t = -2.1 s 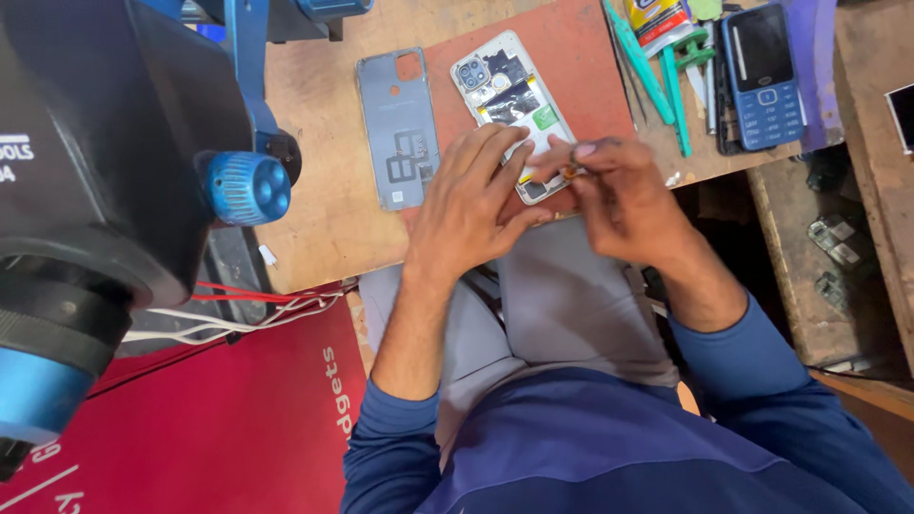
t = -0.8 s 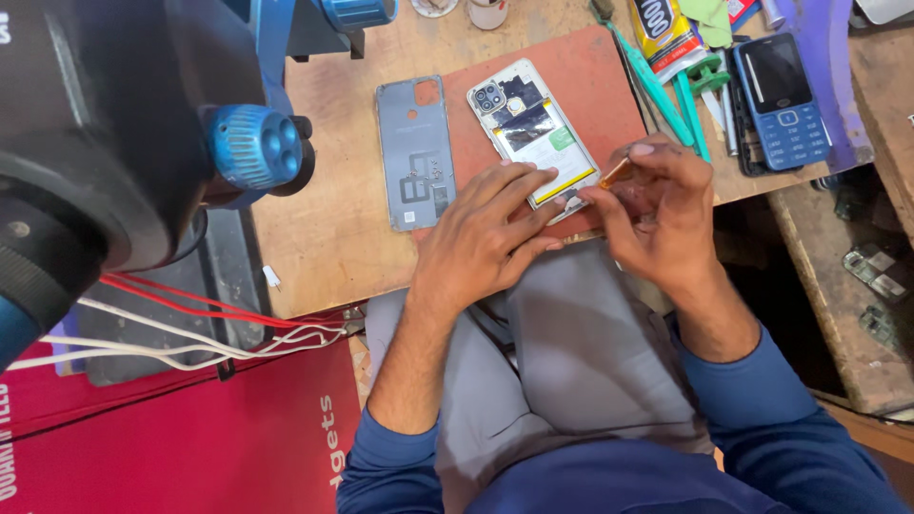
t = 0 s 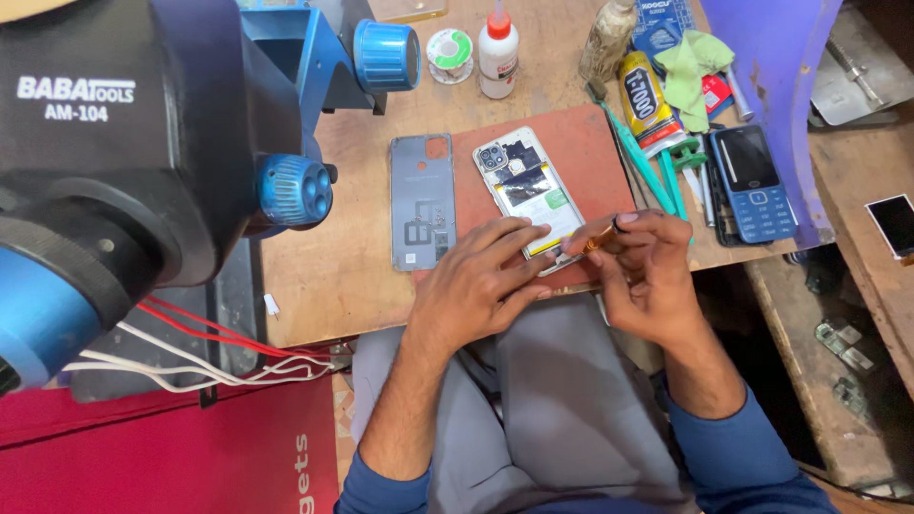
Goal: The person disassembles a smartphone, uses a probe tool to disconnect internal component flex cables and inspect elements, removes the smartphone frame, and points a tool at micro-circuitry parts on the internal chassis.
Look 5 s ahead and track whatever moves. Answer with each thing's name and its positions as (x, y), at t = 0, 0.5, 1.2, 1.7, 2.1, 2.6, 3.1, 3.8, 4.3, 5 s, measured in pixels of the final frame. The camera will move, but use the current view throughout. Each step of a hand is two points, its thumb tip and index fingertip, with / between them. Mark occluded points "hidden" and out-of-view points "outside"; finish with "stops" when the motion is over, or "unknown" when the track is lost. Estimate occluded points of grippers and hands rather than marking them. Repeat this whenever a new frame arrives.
orange precision screwdriver: (597, 240) (614, 234) (661, 228) (603, 246) (567, 255) (547, 276) (555, 256) (552, 256) (557, 240) (614, 207)
left hand: (548, 295)/(551, 258) (569, 272)/(563, 249) (574, 257)/(569, 243) (440, 227)/(430, 220) (424, 219)/(412, 214) (491, 261)/(472, 217) (539, 295)/(514, 233) (533, 298)/(515, 241) (532, 299)/(516, 241) (547, 283)/(538, 275)
right hand: (587, 255)/(622, 219) (613, 243)/(662, 204) (637, 226)/(703, 193) (593, 245)/(652, 199) (567, 256)/(613, 213) (559, 268)/(577, 240) (550, 263)/(580, 218) (552, 277)/(572, 247) (543, 275)/(576, 229) (596, 246)/(654, 188)

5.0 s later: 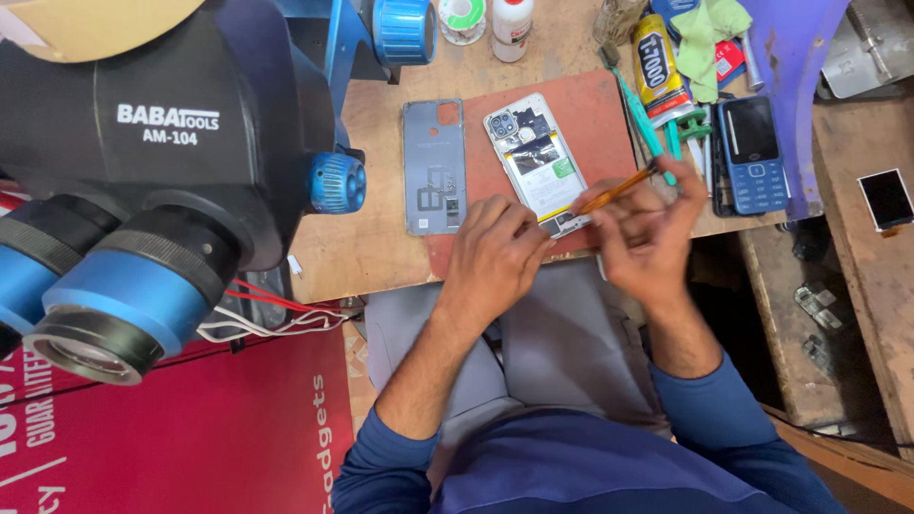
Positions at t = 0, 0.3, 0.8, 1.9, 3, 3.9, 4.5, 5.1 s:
opened white smartphone: (538, 164) (539, 166) (539, 166) (536, 158) (523, 208) (531, 218) (497, 184) (495, 190)
orange precision screwdriver: (615, 191) (660, 144) (673, 136) stops
black metal tweezers: (633, 136) (633, 136) (633, 129) (613, 136) (551, 177) (620, 147) (627, 153) (661, 214)
left hand: (549, 245)/(541, 238) (542, 246)/(538, 240) (466, 194)/(458, 185) (493, 225)/(466, 191) (522, 193)/(509, 157) (404, 166)/(522, 195) (510, 162)/(470, 137) (517, 181)/(453, 147)
right hand: (598, 210)/(658, 157) (650, 173)/(678, 116) (629, 158)/(644, 149) (523, 203)/(580, 167) (503, 263)/(544, 195) (599, 177)/(611, 148) (606, 199)/(610, 172) (605, 224)/(633, 207)

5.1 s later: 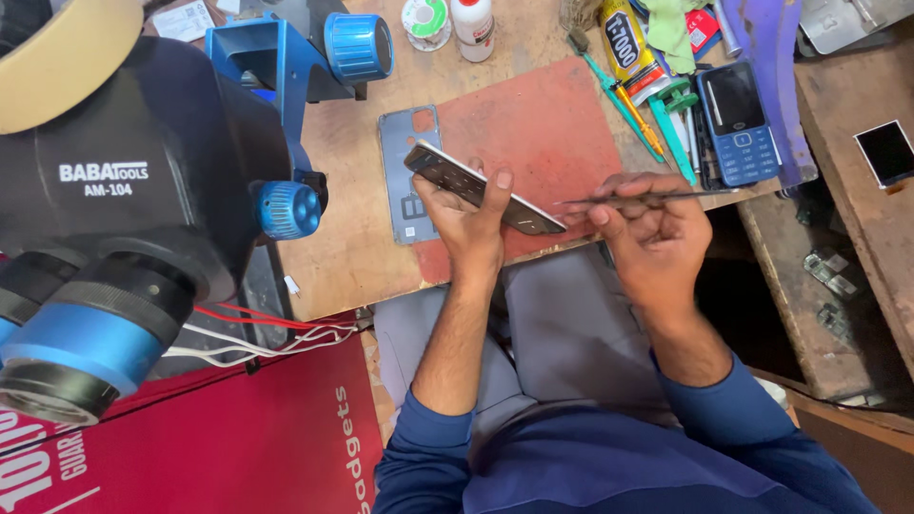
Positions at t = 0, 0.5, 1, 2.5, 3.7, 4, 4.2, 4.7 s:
opened white smartphone: (484, 188) (483, 190) (483, 189) (481, 193) (477, 195) (476, 178) (473, 172) (460, 164)
black metal tweezers: (640, 197) (644, 203) (648, 211) (647, 227) (557, 286) (600, 192) (573, 203) (548, 197)
left hand: (505, 177)/(439, 150) (504, 177)/(443, 153) (507, 175)/(443, 152) (506, 179)/(437, 156) (503, 177)/(436, 163) (510, 159)/(443, 145) (518, 154)/(443, 140) (504, 145)/(423, 128)
right hand: (596, 211)/(622, 190) (590, 214)/(619, 191) (589, 214)/(617, 197) (586, 220)/(616, 212) (547, 256)/(549, 269) (572, 202)/(567, 197) (547, 216)/(551, 216) (540, 212)/(546, 211)

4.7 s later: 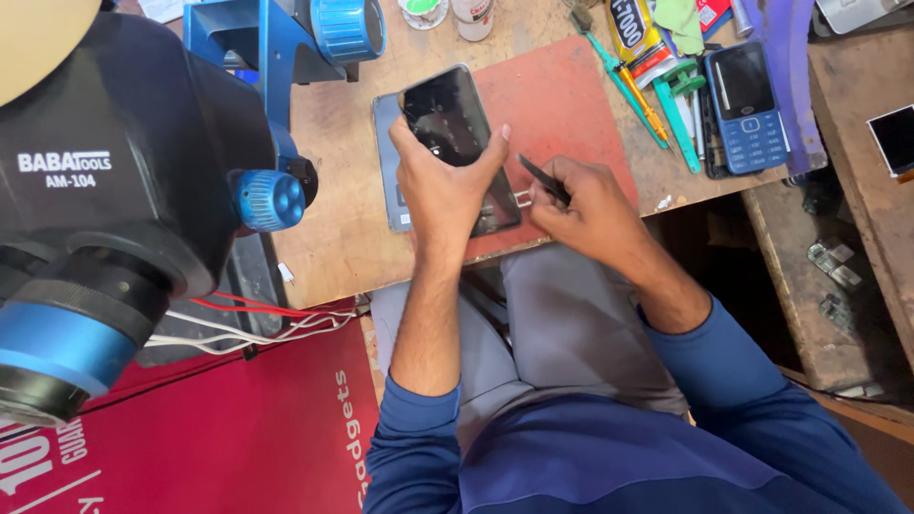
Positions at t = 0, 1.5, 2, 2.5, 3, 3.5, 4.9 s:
opened white smartphone: (458, 148) (401, 250) (407, 247) (401, 252) (460, 221) (483, 182) (485, 180)
black metal tweezers: (548, 183) (510, 185) (451, 146) (426, 145) (721, 118) (662, 187) (655, 199)
grey-blue phone back cover: (390, 163) (390, 163) (407, 157) (403, 155) (409, 149) stops
small white SIM tray: (524, 198) (427, 162) stops
left hand: (504, 129)/(420, 111) (428, 230)/(375, 207) (439, 227)/(387, 202) (430, 231)/(374, 208) (472, 204)/(418, 196) (497, 173)/(440, 158) (500, 162)/(453, 161)
right hand: (540, 198)/(546, 197) (517, 201)/(527, 190) (464, 165)/(462, 150) (440, 166)/(437, 143) (667, 113)/(693, 103) (607, 191)/(639, 169) (598, 190)/(626, 183)

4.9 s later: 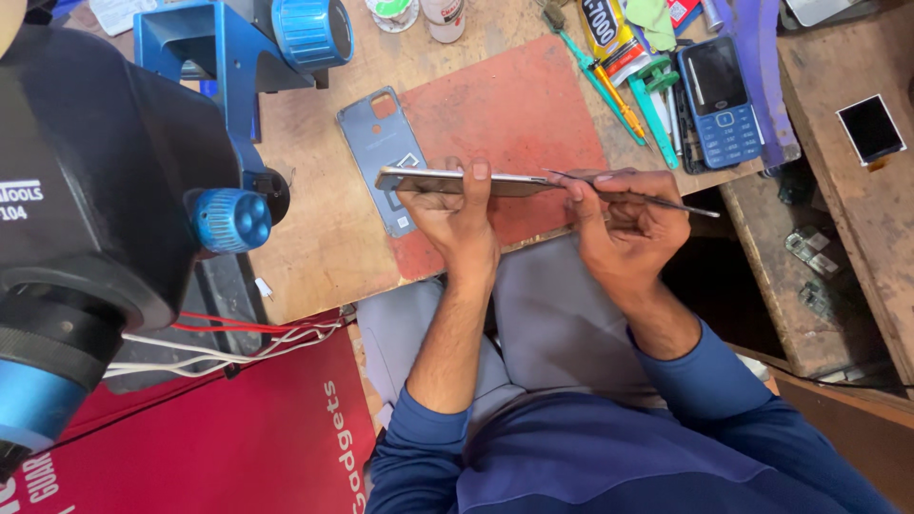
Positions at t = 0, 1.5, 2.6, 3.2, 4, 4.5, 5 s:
opened white smartphone: (466, 183) (462, 185) (448, 199) (473, 214) (486, 207) (487, 209) (512, 217)
black metal tweezers: (636, 196) (614, 180) (582, 247) (633, 191) (637, 252) (634, 230) (673, 295)
left hand: (480, 164)/(432, 165) (487, 175)/(434, 173) (520, 188)/(449, 182) (551, 205)/(467, 194) (556, 210)/(459, 202) (551, 208)/(457, 209) (575, 231)/(482, 221)
right hand: (579, 189)/(606, 180) (557, 178)/(588, 170) (520, 233)/(558, 223) (573, 203)/(602, 185) (571, 238)/(624, 226) (563, 218)/(605, 211) (597, 260)/(650, 259)

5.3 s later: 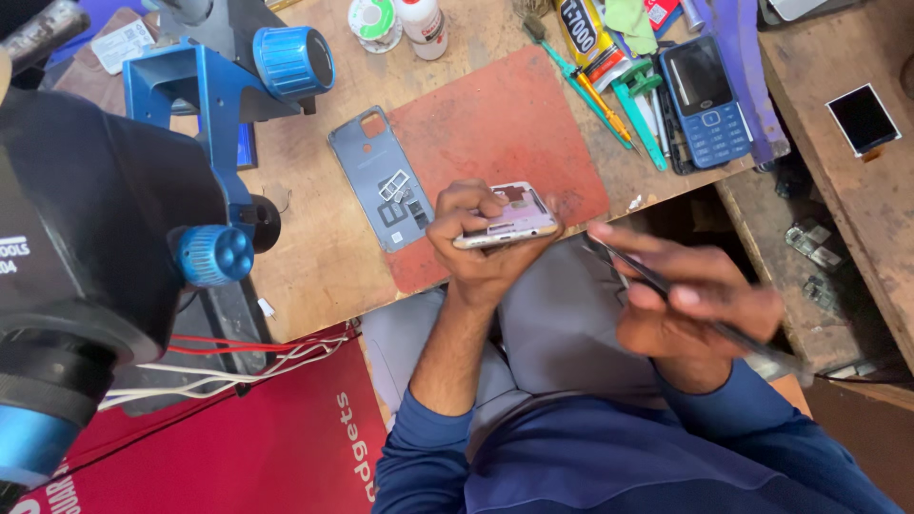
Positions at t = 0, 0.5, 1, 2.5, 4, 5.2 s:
opened white smartphone: (507, 217) (510, 218) (512, 217) (510, 201) (544, 208) (550, 200)
black metal tweezers: (693, 307) (691, 258) (694, 267) (673, 215) (712, 251) (650, 294)
left hand: (564, 215)/(477, 218) (571, 225)/(483, 221) (570, 224)/(485, 221) (571, 195)/(489, 191) (613, 215)/(544, 198) (600, 209)/(535, 192)
right hand: (629, 273)/(693, 277) (613, 250)/(669, 232) (604, 251)/(659, 244) (606, 200)/(650, 202) (616, 237)/(669, 221) (572, 250)/(622, 262)

